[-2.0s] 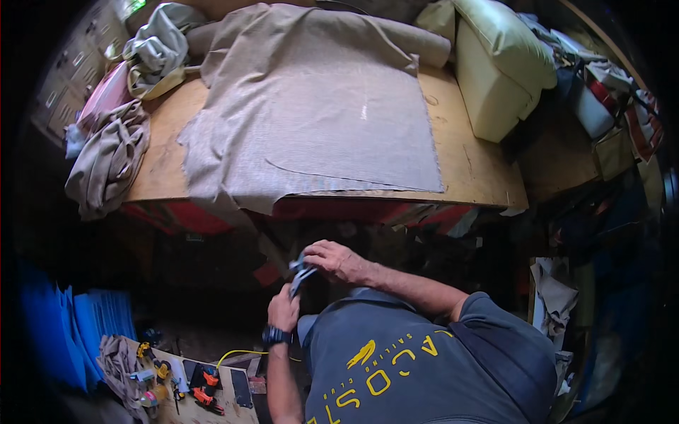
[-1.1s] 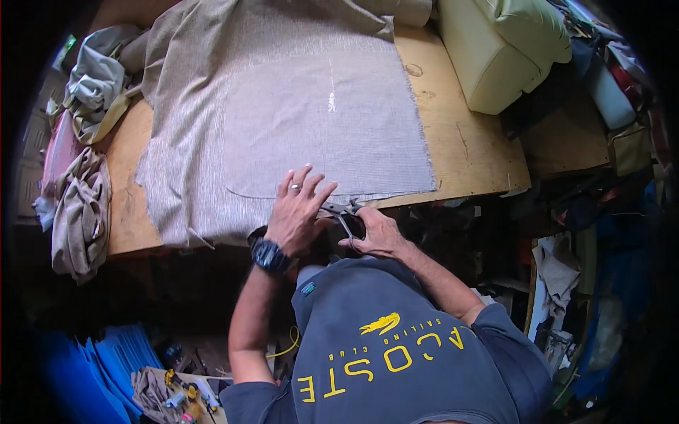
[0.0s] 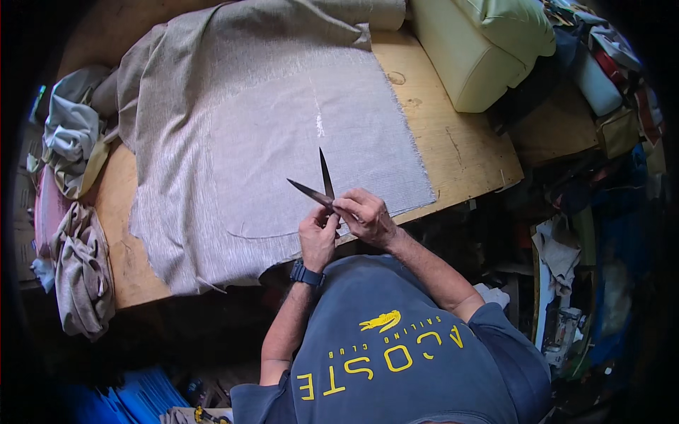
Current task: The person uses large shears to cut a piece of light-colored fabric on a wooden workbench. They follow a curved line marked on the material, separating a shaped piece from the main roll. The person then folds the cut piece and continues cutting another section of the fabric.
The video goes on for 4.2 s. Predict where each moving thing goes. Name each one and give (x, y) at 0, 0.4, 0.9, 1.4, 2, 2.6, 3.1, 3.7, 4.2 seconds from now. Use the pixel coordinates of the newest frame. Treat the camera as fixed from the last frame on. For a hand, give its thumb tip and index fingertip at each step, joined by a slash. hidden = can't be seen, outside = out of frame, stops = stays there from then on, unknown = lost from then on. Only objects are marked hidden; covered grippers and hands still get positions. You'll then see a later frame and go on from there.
large metal shears: (330, 201) (328, 212) (315, 218) (291, 226) (341, 213) (405, 75) (405, 56) (410, 63) (405, 58)
left hand: (335, 213)/(337, 211) (333, 223)/(334, 222) (322, 228)/(324, 224) (275, 217)/(293, 214) (342, 208)/(341, 201) (377, 139)/(363, 129) (391, 90)/(376, 77) (399, 90)/(380, 77) unknown
right hand: (337, 212)/(341, 205) (336, 219)/(340, 214) (324, 223)/(327, 220) (326, 250)/(324, 228) (354, 240)/(364, 228) (408, 91)/(420, 95) (416, 66)/(429, 61) (422, 68)/(427, 58) (419, 60)/(424, 49)

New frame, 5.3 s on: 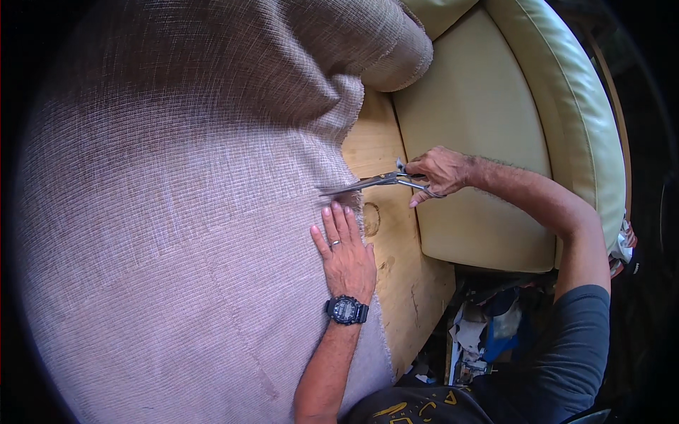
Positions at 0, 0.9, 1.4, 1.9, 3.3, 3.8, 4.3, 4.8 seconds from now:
large metal shears: (387, 178) (383, 174) (376, 175) (363, 180) (340, 181) (329, 185) (319, 190) (310, 195)
right hand: (415, 208)/(426, 177) (407, 200)/(419, 173) (401, 197)/(409, 172) (392, 207)/(397, 175) (371, 207)/(378, 177) (363, 208)/(371, 177) (354, 214)/(361, 180) (346, 217)/(357, 184)

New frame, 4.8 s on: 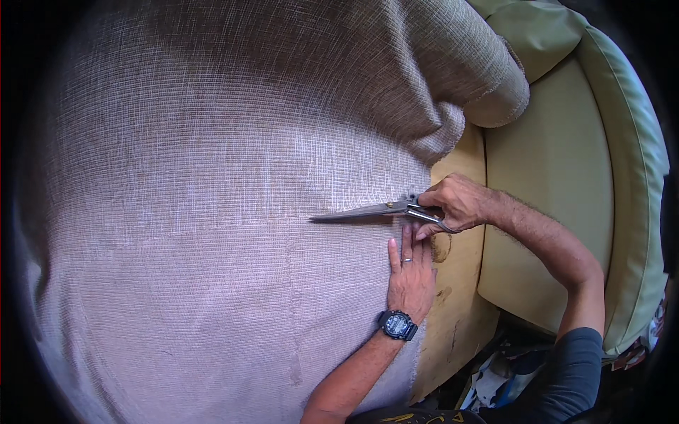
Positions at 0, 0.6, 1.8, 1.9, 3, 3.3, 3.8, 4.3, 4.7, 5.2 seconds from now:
large metal shears: (395, 208) hidden (358, 204) (359, 204) (322, 205) (315, 205) (299, 206) (278, 208) (261, 208) (243, 207)
left hand: (435, 270)/(424, 234) (433, 270)/(423, 234) (330, 274)/(281, 236) (330, 274)/(281, 237) (335, 274)/(284, 235) (251, 279)/(179, 253) unknown
right hand: (423, 238)/(439, 209) (415, 238)/(432, 205) (389, 242)/(409, 206) (390, 240)/(410, 206) (353, 240)/(376, 206) (351, 248)/(374, 206) (334, 253)/(362, 210) (313, 253)/(342, 209) (295, 257)/(328, 211) (279, 257)/(312, 205)

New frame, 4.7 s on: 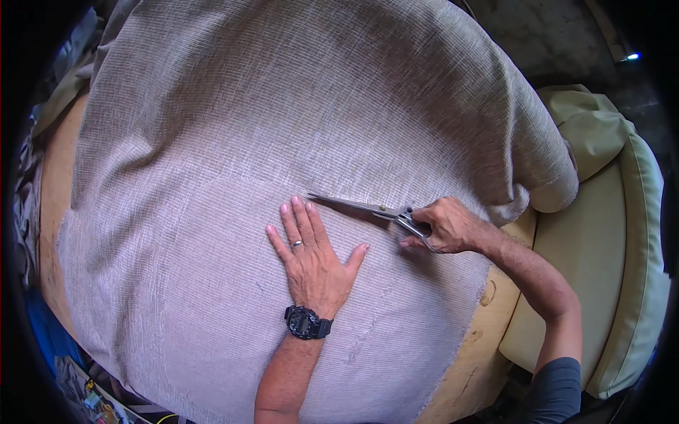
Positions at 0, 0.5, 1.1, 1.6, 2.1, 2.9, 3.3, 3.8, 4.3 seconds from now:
large metal shears: (387, 212) (376, 205) (354, 195) (353, 192) (333, 193) (326, 183) (312, 175) (295, 168) (284, 160)
right hand: (403, 253)/(430, 232) (394, 248)/(422, 224) (371, 236)/(404, 212) (372, 226)/(399, 205) (349, 236)/(384, 208) (343, 220)/(378, 191) (331, 206)/(361, 180) (323, 194)/(342, 161) (313, 182)/(329, 145)

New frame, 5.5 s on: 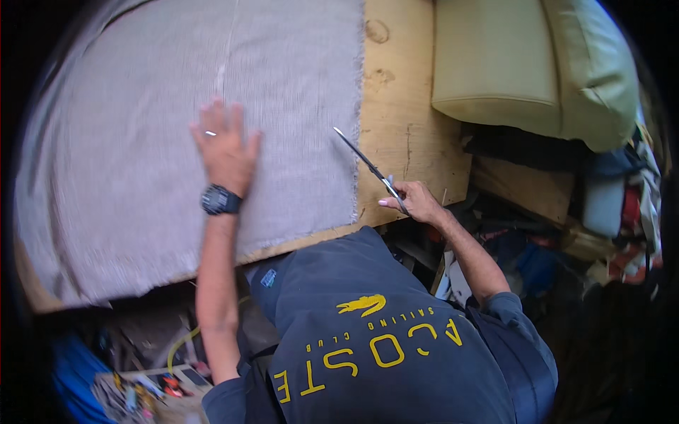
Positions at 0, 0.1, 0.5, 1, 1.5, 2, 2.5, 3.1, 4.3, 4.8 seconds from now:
large metal shears: (377, 173) (369, 180) (405, 210) (376, 215) (374, 215) (368, 216) (364, 217) (349, 219) (309, 227) (298, 225)
narrow fabric strip: hidden hidden (325, 226) (327, 226) (327, 225) (330, 226) (330, 226) (322, 231) (292, 239) (278, 239)
left hand: (251, 132)/(233, 104) (296, 186)/(284, 161) (336, 244)/(334, 238) (334, 225)/(337, 223) (334, 223)/(338, 223) (336, 225)/(340, 224) (336, 228)/(337, 226) (331, 243)/(330, 243) (314, 264)/(312, 263) (305, 269)/(302, 268)
right hand: (381, 203)/(403, 201) (379, 208)/(397, 201) (423, 228)/(433, 212) (400, 232)/(403, 216) (395, 233)/(398, 214) (391, 235)/(396, 215) (384, 235)/(390, 218) (365, 236)/(377, 219) (329, 246)/(342, 229) (317, 246)/(330, 228)

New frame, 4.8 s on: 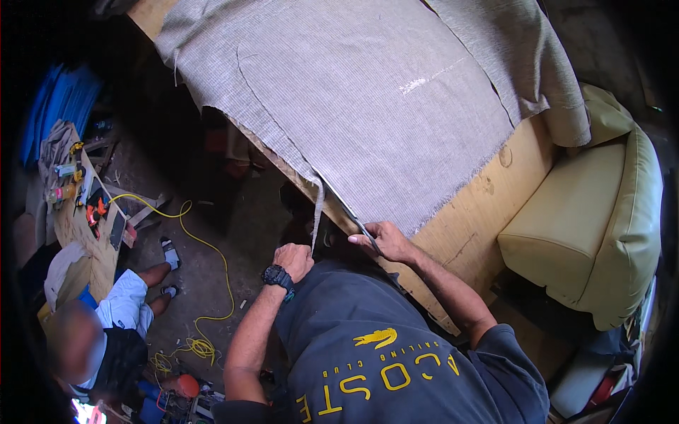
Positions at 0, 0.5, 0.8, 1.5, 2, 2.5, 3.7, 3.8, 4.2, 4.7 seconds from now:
large metal shears: (352, 215) (342, 204) (332, 193) (327, 183) (368, 209) (398, 128) hidden hidden hidden hidden
narrow fabric strip: (317, 216) (305, 209) (300, 206) (285, 198) (278, 189) hidden hidden hidden hidden hidden
left hand: (308, 258)/(305, 256) (293, 258)/(290, 256) (284, 257)/(282, 256) (259, 256)/(257, 253) (252, 235)/(250, 235) (286, 297)/(287, 296) (277, 379)/(281, 383) (285, 385)/(290, 388) (288, 400)/(297, 403) (286, 403)/(289, 403)
right hand: (352, 240)/(366, 245) (342, 230)/(357, 237) (332, 218)/(351, 229) (324, 205)/(343, 217) (361, 226)/(371, 225) (399, 157)/(417, 143) (213, 268)/(212, 252) (209, 255)/(210, 242) (175, 278)/(179, 272) (190, 264)/(191, 248)

